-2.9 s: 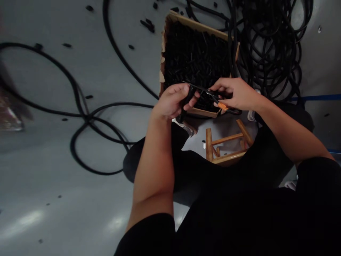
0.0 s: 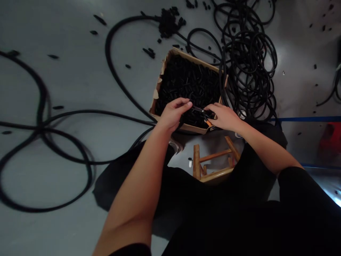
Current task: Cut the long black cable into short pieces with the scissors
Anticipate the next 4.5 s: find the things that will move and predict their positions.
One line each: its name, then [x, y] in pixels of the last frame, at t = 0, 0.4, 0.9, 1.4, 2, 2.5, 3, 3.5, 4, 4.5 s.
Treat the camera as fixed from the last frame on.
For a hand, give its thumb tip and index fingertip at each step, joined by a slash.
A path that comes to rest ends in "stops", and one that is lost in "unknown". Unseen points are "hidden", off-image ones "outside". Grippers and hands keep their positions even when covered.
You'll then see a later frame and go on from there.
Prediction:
long black cable: [184, 116] [190, 104] [191, 111] [185, 120] [193, 115] [177, 117] [187, 112] [190, 104] [193, 106] [197, 107]
left hand: [193, 104]/[187, 102] [196, 103]/[188, 105] [195, 104]/[192, 113] [195, 112]/[194, 119] [198, 116]/[194, 121] [185, 104]/[184, 110] [194, 104]/[190, 103] [196, 107]/[194, 106] [198, 108]/[197, 106] [197, 107]/[197, 112]
right hand: [207, 119]/[204, 110] [204, 116]/[205, 111] [198, 118]/[204, 114] [205, 126]/[205, 119] [200, 122]/[205, 117] [205, 122]/[206, 115] [205, 122]/[204, 115] [202, 117]/[205, 111] [198, 116]/[205, 112] [196, 117]/[207, 114]

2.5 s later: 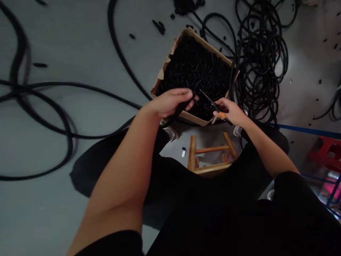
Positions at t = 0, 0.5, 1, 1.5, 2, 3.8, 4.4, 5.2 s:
long black cable: [185, 105] [195, 101] [198, 94] [201, 97] [206, 99] [203, 100] [194, 102] [206, 98]
left hand: [195, 92]/[192, 99] [204, 95]/[199, 94] [204, 98]/[202, 97] [206, 100]/[205, 98] [206, 98]/[204, 103] [207, 95]/[203, 103] [207, 91]/[202, 95] [208, 95]/[207, 100]
right hand: [212, 115]/[213, 108] [211, 115]/[211, 108] [209, 109]/[211, 104] [206, 108]/[212, 106] [205, 109]/[214, 107] [204, 111]/[214, 107] [211, 115]/[213, 109] [206, 109]/[215, 106]

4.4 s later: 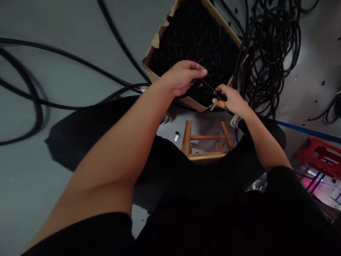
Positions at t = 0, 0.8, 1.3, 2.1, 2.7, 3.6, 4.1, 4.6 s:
long black cable: [195, 82] [209, 80] [187, 77] [201, 75] [206, 77] [194, 83] [201, 78] [206, 81]
left hand: [211, 71]/[204, 76] [211, 77]/[210, 83] [200, 63]/[198, 72] [209, 82]/[205, 76] [211, 84]/[207, 81] [207, 73]/[199, 73] [210, 83]/[204, 79] [207, 82]/[204, 83]
right hand: [212, 101]/[214, 94] [208, 93]/[217, 92] [213, 100]/[218, 94] [209, 93]/[215, 91] [207, 93]/[214, 92] [213, 101]/[215, 94] [211, 95]/[215, 93] [207, 93]/[213, 96]

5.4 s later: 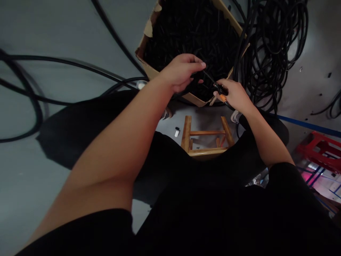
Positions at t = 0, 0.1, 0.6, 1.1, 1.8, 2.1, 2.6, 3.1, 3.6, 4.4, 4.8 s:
long black cable: [196, 78] [195, 78] [200, 73] [204, 73] [190, 79] [197, 80] [204, 75] [202, 75] [191, 81] [196, 84] [201, 73]
left hand: [208, 67]/[201, 66] [208, 67]/[200, 65] [210, 69]/[203, 67] [213, 76]/[207, 74] [205, 64]/[197, 63] [214, 68]/[205, 69] [214, 78]/[206, 76] [211, 75]/[202, 79] [204, 69]/[199, 68] [209, 71]/[204, 70] [210, 69]/[203, 69]
right hand: [215, 93]/[213, 88] [216, 93]/[214, 88] [211, 91]/[215, 90] [205, 87]/[215, 88] [216, 93]/[216, 87] [214, 95]/[215, 90] [204, 87]/[212, 87] [205, 90]/[215, 91] [214, 95]/[213, 89] [214, 95]/[214, 90] unknown

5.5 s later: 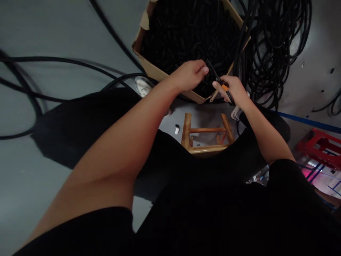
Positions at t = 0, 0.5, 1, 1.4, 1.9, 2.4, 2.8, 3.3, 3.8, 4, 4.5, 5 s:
scissors with orange and black handles: [221, 83] [219, 86] [219, 84] [217, 84] [210, 92] [210, 92] [211, 88] [211, 87] [213, 92] [211, 91] [216, 91] [211, 90]
long black cable: [205, 72] [189, 75] [196, 78] [201, 76] [194, 83] [189, 82] [193, 81] [199, 78] [184, 85] [197, 83] [187, 62] [201, 69]
left hand: [210, 71]/[203, 76] [203, 59]/[196, 60] [209, 65]/[203, 65] [210, 76]/[204, 76] [202, 80]/[196, 88] [202, 73]/[196, 71] [200, 69]/[197, 69] [207, 78]/[199, 79] [205, 82]/[195, 86] [205, 86]/[200, 83] [196, 66]/[191, 61] [206, 67]/[204, 67]
right hand: [206, 80]/[215, 88] [215, 89]/[216, 86] [212, 86]/[216, 88] [201, 81]/[214, 89] [207, 96]/[209, 98] [210, 96]/[209, 92] [210, 91]/[210, 89] [206, 88]/[208, 90] [207, 95]/[208, 94] [208, 94]/[209, 93] [210, 94]/[211, 93] [209, 91]/[209, 85]

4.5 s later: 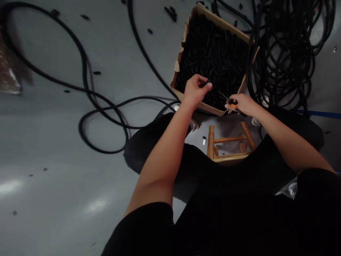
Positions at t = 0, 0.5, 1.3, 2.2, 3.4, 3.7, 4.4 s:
scissors with orange and black handles: [231, 102] [226, 103] [227, 99] [227, 100] [222, 102] [220, 102] [220, 107]
long black cable: [204, 85] [215, 87] [216, 94] [211, 96] [211, 100] [207, 101] [207, 103]
left hand: [211, 86]/[207, 83] [219, 85]/[218, 85] [222, 92]/[217, 94] [218, 90]/[212, 93] [221, 93]/[213, 97] [216, 91]/[209, 98] [211, 99]/[204, 107]
right hand: [225, 106]/[227, 105] [224, 104]/[224, 98] [219, 101]/[226, 104] [221, 102]/[225, 104] [216, 105]/[221, 92] [216, 103]/[218, 93] [220, 111]/[217, 102]

